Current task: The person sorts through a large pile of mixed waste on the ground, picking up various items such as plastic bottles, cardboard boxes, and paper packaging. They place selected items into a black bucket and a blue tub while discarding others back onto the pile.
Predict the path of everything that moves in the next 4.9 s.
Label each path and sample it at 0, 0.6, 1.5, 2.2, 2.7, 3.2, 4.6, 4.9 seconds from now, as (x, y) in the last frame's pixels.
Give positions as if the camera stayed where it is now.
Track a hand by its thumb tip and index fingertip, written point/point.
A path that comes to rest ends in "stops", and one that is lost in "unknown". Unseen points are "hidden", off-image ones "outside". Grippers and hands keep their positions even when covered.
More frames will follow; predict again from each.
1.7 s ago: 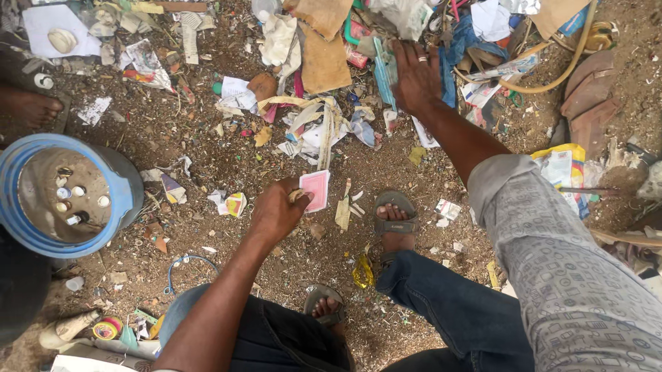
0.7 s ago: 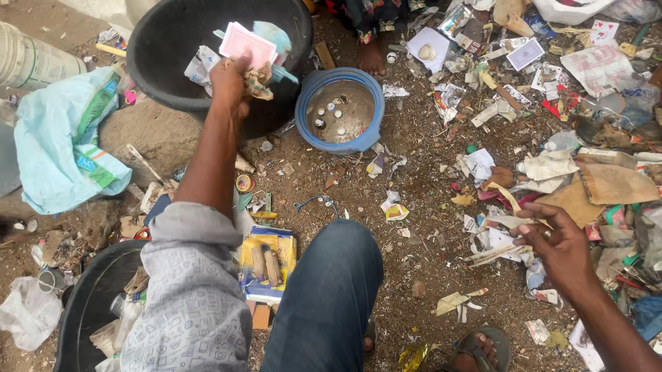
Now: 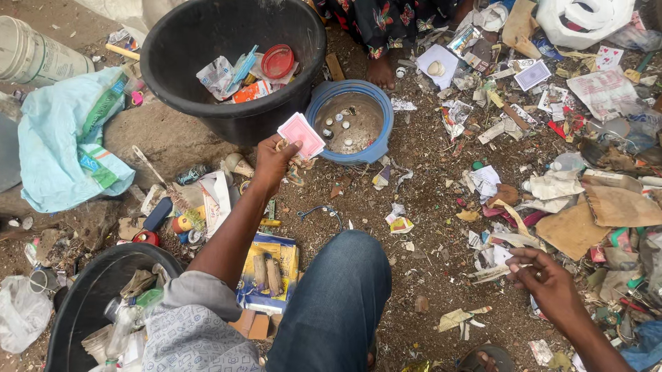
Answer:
pink playing cards: (301, 135) (189, 205) (408, 225) (506, 226) (468, 229) (427, 180) stops
crumpled brown paper scrap: (297, 165) (163, 226) (397, 216) (431, 248) (407, 202) (406, 182) (394, 189) hidden
grey and purple paper scrap: (382, 178) (382, 178) (382, 178) (382, 178) hidden hidden (381, 167) (415, 206)
yellow and white wrapper: (400, 223) (400, 223) (400, 223) (400, 223) (400, 223) (400, 223) (399, 193) hidden
left hand: (300, 144)/(302, 139) (187, 207)/(188, 206) (398, 224)/(404, 213) (451, 220)/(447, 224) (397, 159)/(399, 169) (397, 177)/(405, 167) (390, 198)/(385, 169) (390, 224)/(405, 212)
right hand: (516, 269)/(512, 253) (522, 286)/(520, 278) (444, 241)/(448, 210) (517, 224)/(518, 207) (482, 224)/(481, 206) (460, 236)/(458, 221) (474, 319)/(466, 303) (474, 321)/(467, 305)

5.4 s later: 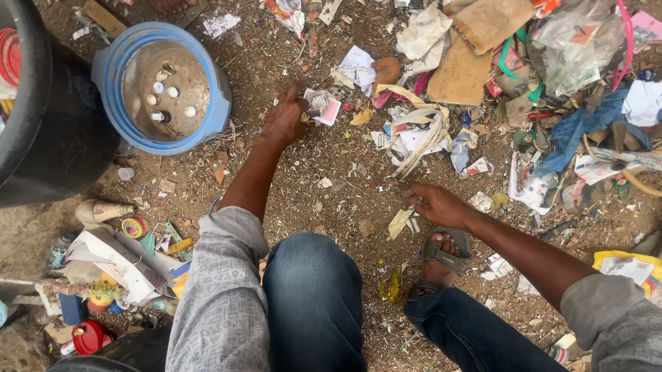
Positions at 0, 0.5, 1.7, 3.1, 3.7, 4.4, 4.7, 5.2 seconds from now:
pink playing cards: (326, 109) (313, 127) (249, 123) stops
bunch of white paper scraps and strips: (417, 137) (417, 137) (421, 162) (385, 167) (406, 195) (404, 201) (406, 213) (396, 211)
white paper piece: hidden hidden (486, 182) (492, 207) (397, 202) (373, 189) (400, 213) (391, 213)
grey and purple paper scrap: (316, 103) (313, 115) (262, 113) stops
left hand: (300, 129)/(306, 114) (299, 138)/(306, 101) (386, 176)/(409, 132) (374, 156)/(383, 156) (391, 179)/(409, 181) (392, 181)/(409, 181) (398, 204)/(406, 196) (394, 204)/(384, 187)
right hand: (415, 207)/(405, 196) (428, 164)/(405, 142) (447, 170)/(435, 165) (517, 203)/(530, 194) (398, 212)/(403, 197) (419, 205)/(422, 186) (408, 211)/(411, 193) (451, 199)/(449, 184)

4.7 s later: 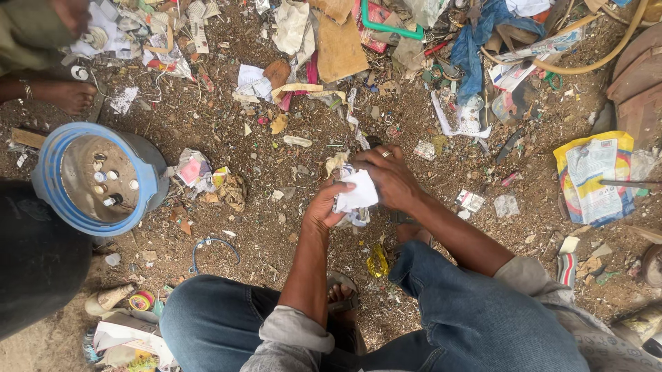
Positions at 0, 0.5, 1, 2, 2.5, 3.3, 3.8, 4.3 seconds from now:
bunch of white paper scraps and strips: (350, 191) (349, 191) (325, 184) (336, 179) (314, 178) (314, 195) (200, 158) (211, 184)
white paper piece: (358, 190) (355, 193) (328, 198) hidden hidden (329, 208) (282, 198) (231, 188)
small black round lid: (372, 144) (372, 144) (372, 144) (410, 152) (384, 162) (340, 179) (377, 174) (364, 141)
left hand: (347, 184)/(356, 172) (349, 185)/(340, 172) (328, 172)/(315, 173) (350, 198)/(339, 184) (321, 189)/(305, 175) (327, 177)/(323, 170) (223, 157)/(210, 156) (253, 141)/(225, 114)
right hand: (358, 186)/(353, 169) (391, 158)/(382, 146) (408, 145)/(404, 135) (410, 151)/(404, 145) (365, 178)/(347, 166) (342, 186)/(337, 166) (377, 169)/(366, 160) (367, 133)/(359, 132)

